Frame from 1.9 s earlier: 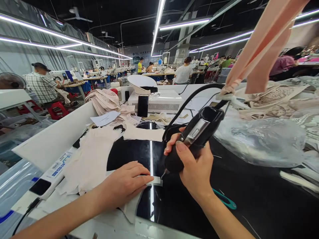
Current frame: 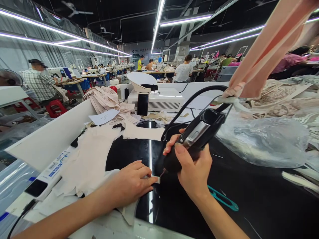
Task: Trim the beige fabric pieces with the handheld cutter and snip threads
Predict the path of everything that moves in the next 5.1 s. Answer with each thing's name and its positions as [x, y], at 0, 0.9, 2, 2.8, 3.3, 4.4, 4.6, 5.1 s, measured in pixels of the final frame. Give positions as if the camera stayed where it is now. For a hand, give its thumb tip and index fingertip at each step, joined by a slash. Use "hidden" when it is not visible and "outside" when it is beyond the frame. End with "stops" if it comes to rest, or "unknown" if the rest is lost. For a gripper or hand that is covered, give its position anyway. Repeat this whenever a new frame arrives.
black handheld cutter: [195, 137] [200, 139] [194, 140] [203, 142] [204, 142] [190, 139] [189, 139] [197, 140]
beige fabric piece: [132, 195] [132, 196] [131, 197] [135, 200] [133, 202] [134, 206] stops
left hand: [153, 186]/[156, 180] [154, 187]/[156, 180] [151, 185]/[153, 180] [142, 181]/[148, 181] [142, 183]/[151, 185] [146, 185]/[154, 185] stops
right hand: [171, 140]/[179, 136] [174, 140]/[182, 134] [171, 141]/[179, 136] [176, 143]/[187, 138] [176, 144]/[186, 137] [165, 141]/[176, 135] [166, 141]/[177, 134] [171, 141]/[182, 136]

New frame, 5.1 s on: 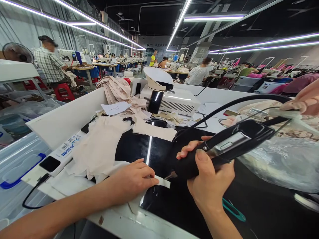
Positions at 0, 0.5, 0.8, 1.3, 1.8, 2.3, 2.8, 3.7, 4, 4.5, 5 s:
black handheld cutter: [223, 147] [218, 151] [224, 150] [227, 152] [228, 154] [236, 164] [241, 173] [215, 151] [212, 149] [204, 148] [213, 156]
beige fabric piece: [136, 196] [135, 196] [135, 197] [135, 197] [135, 195] [138, 178] [136, 173] [133, 173] [132, 172] stops
left hand: [147, 180]/[157, 183] [147, 180]/[156, 182] [146, 180]/[156, 182] [144, 179]/[155, 183] [145, 177]/[157, 176] [134, 179]/[144, 185] [149, 191]/[148, 185] [157, 218]/[156, 185] [155, 218]/[156, 186] [152, 214]/[154, 189] [146, 204]/[147, 188]
right hand: [192, 144]/[202, 140] [188, 148]/[196, 142] [191, 147]/[199, 143] [194, 149]/[204, 145] [193, 151]/[203, 146] [195, 156]/[208, 151] [195, 162]/[209, 157] [182, 147]/[194, 143] [181, 146]/[190, 142] [175, 144]/[185, 142] [178, 151]/[191, 149]

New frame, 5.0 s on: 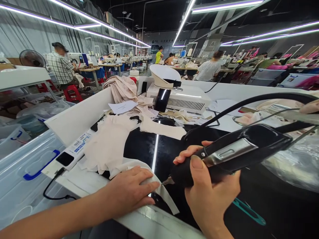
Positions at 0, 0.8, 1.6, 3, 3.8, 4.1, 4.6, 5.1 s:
black handheld cutter: [228, 155] [229, 156] [212, 147] [207, 142] [252, 157] [255, 162] [244, 159] [248, 161]
beige fabric piece: [140, 169] [140, 168] [141, 167] [141, 166] [150, 172] [151, 176] [150, 168] [149, 166]
left hand: [156, 202]/[156, 186] [156, 215]/[157, 187] [152, 219]/[156, 188] [153, 221]/[156, 188] [142, 177]/[146, 174] [141, 178]/[146, 176] [154, 187]/[159, 194] [159, 187]/[164, 189]
right hand: [189, 149]/[203, 147] [187, 151]/[205, 147] [179, 145]/[191, 147] [176, 140]/[186, 140] [206, 152]/[216, 147] [209, 154]/[219, 150] [203, 153]/[213, 147] [202, 156]/[215, 149]

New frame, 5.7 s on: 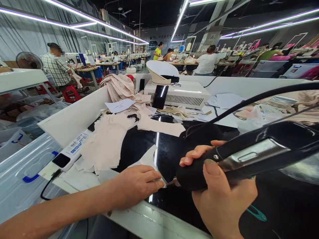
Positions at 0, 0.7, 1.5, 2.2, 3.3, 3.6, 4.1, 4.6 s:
black handheld cutter: [247, 157] [243, 157] [240, 158] [225, 146] [212, 138] [221, 147] [218, 146] [219, 141]
beige fabric piece: [147, 164] [148, 164] [148, 165] [146, 164] [149, 172] [149, 181] [144, 191] [144, 195]
left hand: [157, 186]/[163, 186] [156, 185]/[161, 185] [150, 183]/[159, 182] [147, 181]/[157, 181] [148, 184]/[160, 184] [158, 203]/[160, 190] [150, 189]/[152, 181] [153, 193]/[154, 185]
right hand: [201, 152]/[213, 145] [195, 152]/[209, 145] [190, 153]/[207, 145] [187, 144]/[202, 137] [178, 136]/[192, 133] [180, 145]/[192, 139] [179, 145]/[192, 140] [178, 141]/[194, 135]

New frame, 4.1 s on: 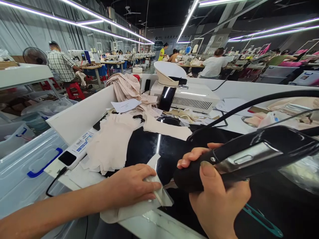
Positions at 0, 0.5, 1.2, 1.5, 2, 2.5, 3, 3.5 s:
black handheld cutter: [243, 159] [244, 153] [230, 148] [234, 152] [234, 155] [232, 154] [218, 145] [212, 140]
beige fabric piece: [149, 197] [149, 201] [152, 203] [143, 206] [142, 203] stops
left hand: [156, 195]/[158, 186] [159, 200]/[160, 191] [162, 210]/[163, 191] [154, 178]/[160, 180] [150, 174]/[154, 176] [147, 195]/[155, 183] stops
right hand: [195, 153]/[209, 148] [195, 149]/[211, 143] [188, 145]/[202, 141] [190, 149]/[204, 144] [190, 151]/[203, 145] [189, 150]/[202, 145] [185, 142]/[196, 139] [182, 137]/[192, 135]

